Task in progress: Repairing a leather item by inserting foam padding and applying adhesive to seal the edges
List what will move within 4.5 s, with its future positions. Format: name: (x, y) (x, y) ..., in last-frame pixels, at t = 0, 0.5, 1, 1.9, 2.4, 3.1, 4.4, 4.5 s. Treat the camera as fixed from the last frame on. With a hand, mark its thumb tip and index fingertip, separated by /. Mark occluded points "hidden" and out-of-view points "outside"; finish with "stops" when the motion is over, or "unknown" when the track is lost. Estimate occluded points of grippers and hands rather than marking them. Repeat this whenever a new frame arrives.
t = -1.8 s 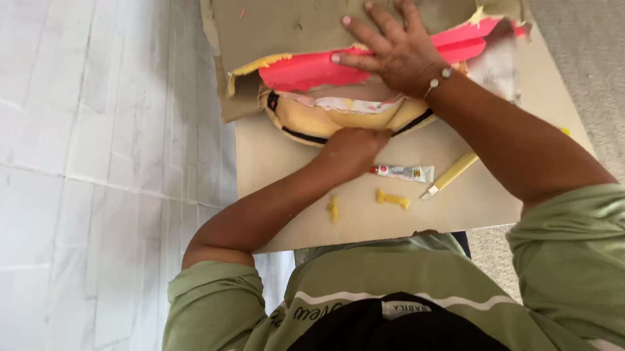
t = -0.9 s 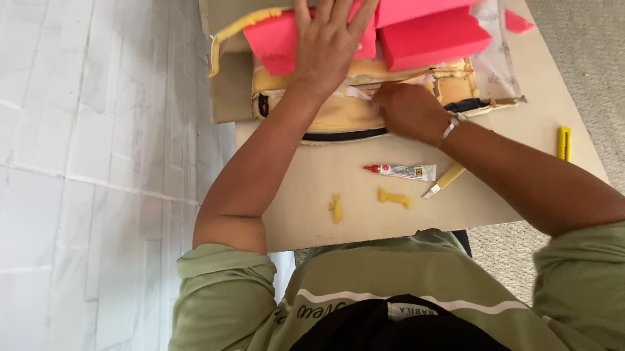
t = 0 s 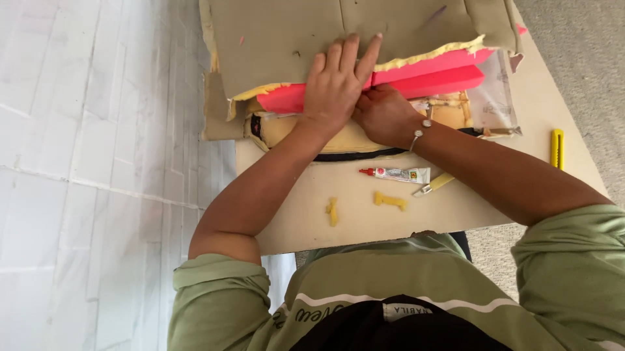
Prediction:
tan leather cover: (361, 59) (352, 56) (354, 47) (354, 48) (355, 56) (350, 45) (354, 49) (356, 48)
red foam padding piece: (430, 78) (430, 78) (430, 78) (430, 78) (424, 77) (414, 55) (431, 73) (431, 73)
red foam padding piece: (288, 98) (294, 87) (292, 86) (290, 92) (291, 89) (315, 68) (305, 91) (309, 89)
left hand: (349, 52)/(376, 35) (339, 49)/(367, 19) (345, 46)/(370, 20) (349, 56)/(370, 32) (335, 69)/(364, 29) (386, 137)/(392, 132) (387, 136)/(368, 117) (388, 138)/(370, 116)
right hand: (364, 113)/(357, 112) (370, 127)/(359, 123) (361, 109)/(357, 112) (362, 114)/(356, 109) (439, 91)/(425, 76) (428, 82)/(420, 78) (358, 95)/(363, 101) (361, 90)/(367, 100)

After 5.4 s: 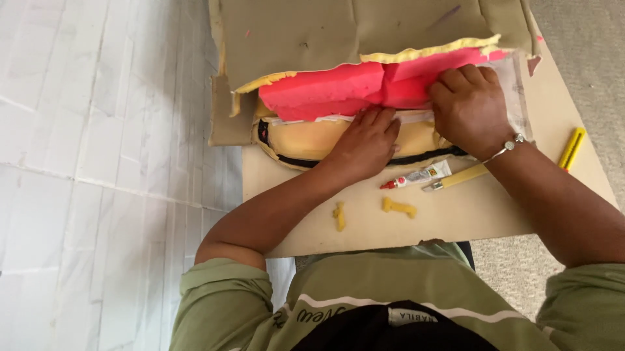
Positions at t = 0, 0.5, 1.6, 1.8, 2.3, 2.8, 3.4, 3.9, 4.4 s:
glue tube with red nozzle: (419, 175) (419, 175) (419, 175) (419, 175) (411, 173) (384, 152) (378, 167) (411, 158) (450, 190)
red foam padding piece: (322, 93) (301, 97) stops
left hand: (395, 147)/(397, 120) (365, 96)/(367, 44) (369, 79)/(377, 38) (365, 85)/(376, 41) (371, 89)/(378, 42) (372, 92)/(377, 42) (374, 89)/(379, 42) stops
right hand: (443, 97)/(438, 97) (436, 61)/(424, 42) (421, 96)/(421, 60) (420, 112)/(414, 74) (427, 185)/(416, 164) (401, 150)/(394, 155) (396, 166)/(383, 170) (427, 152)/(411, 162) (460, 184)/(448, 193)

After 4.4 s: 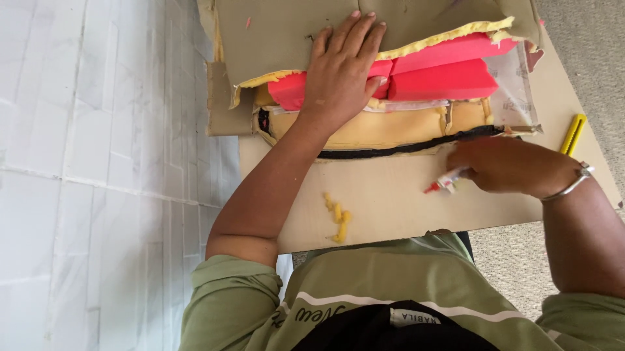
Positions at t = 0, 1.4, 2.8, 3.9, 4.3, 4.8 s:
glue tube with red nozzle: (451, 178) (456, 32) (441, 188) stops
left hand: (379, 77)/(380, 26) (400, 113)/(409, 22) (430, 134)/(440, 99) (398, 89)/(410, 38) (400, 91)/(397, 61) (363, 91)/(381, 23)
right hand: (462, 172)/(450, 182) (452, 41)/(458, 30) (462, 57)/(447, 55) (430, 158)/(429, 136) (475, 49)/(457, 46) (393, 114)/(388, 112)

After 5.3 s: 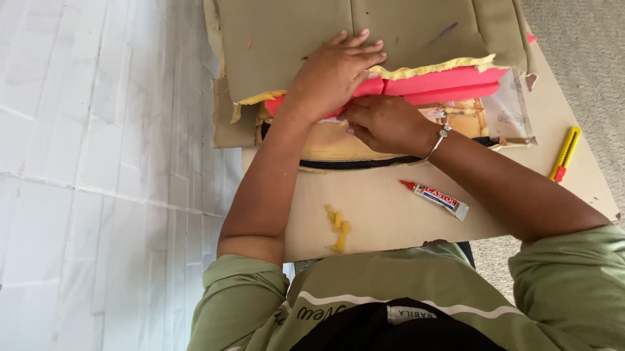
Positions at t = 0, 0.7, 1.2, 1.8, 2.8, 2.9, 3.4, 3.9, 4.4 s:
left hand: (368, 68)/(382, 57) (375, 84)/(390, 73) (373, 83)/(406, 78) (397, 100)/(393, 94) (394, 86)/(391, 91) (399, 87)/(392, 88) (397, 86)/(386, 85) (351, 82)/(364, 84) (374, 84)/(356, 89)
right hand: (351, 128)/(341, 119) (403, 167)/(393, 149) (424, 141)/(413, 138) (439, 77)/(428, 82) (438, 102)/(450, 84) (436, 90)/(447, 83) (438, 88)/(421, 79) (404, 84)/(411, 84) (405, 85)/(422, 74)

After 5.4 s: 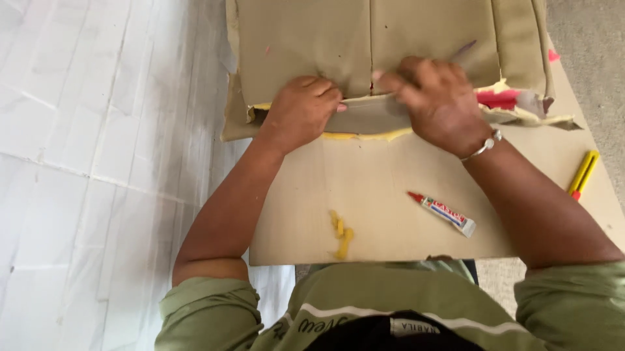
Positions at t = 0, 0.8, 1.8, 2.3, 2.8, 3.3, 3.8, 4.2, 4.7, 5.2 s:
red foam padding piece: (496, 98) (496, 98) (496, 98) (496, 98) (496, 98) (479, 97) (443, 97) (456, 96) (439, 108) (439, 108)
left hand: (344, 98)/(329, 108) (310, 110)/(302, 111) (407, 73)/(402, 67) (415, 93)/(420, 82) (417, 71)/(409, 72) (417, 78)/(402, 83) (416, 78)/(408, 76) (419, 85)/(403, 90) (397, 96)/(415, 77) (386, 83)/(410, 58)
right hand: (411, 90)/(378, 75) (407, 103)/(368, 93) (377, 104)/(402, 73) (450, 96)/(449, 71) (406, 125)/(400, 121) (394, 123)/(399, 107) (438, 116)/(445, 123) (436, 109)/(439, 115) (457, 93)/(462, 47) (471, 92)/(461, 102)

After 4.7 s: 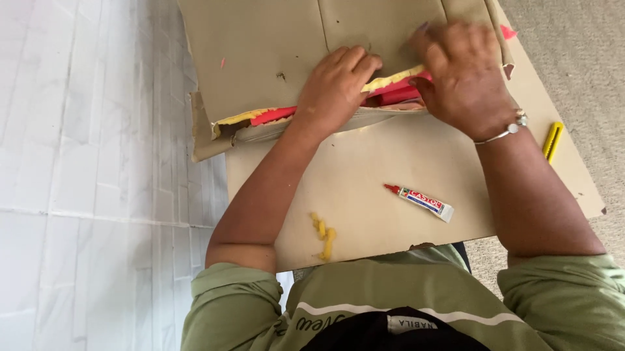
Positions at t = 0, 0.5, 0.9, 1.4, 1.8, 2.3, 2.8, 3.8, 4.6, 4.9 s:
tan leather cover: (342, 57) (344, 61) (347, 62) (345, 64) (346, 68) (347, 66) (346, 67) (352, 55) (351, 51) (350, 44)
red foam padding piece: (400, 92) (400, 92) (400, 92) (391, 94) (428, 86) (414, 86) (421, 90) (434, 73) stops
left hand: (361, 89)/(374, 69) (349, 78)/(369, 50) (381, 107)/(390, 46) (354, 107)/(376, 45) (356, 97)/(367, 45) (339, 72)/(370, 47) (356, 87)/(368, 55) (404, 87)/(395, 86) (368, 76)/(397, 57) (359, 83)/(376, 49)
right hand: (418, 80)/(416, 34) (431, 78)/(422, 89) (440, 65)/(416, 59) (394, 89)/(397, 58) (370, 114)/(361, 107) (335, 135)/(322, 103) (349, 139)/(331, 112) (367, 164)/(365, 163) (379, 147)/(363, 135) (392, 109)/(384, 114)

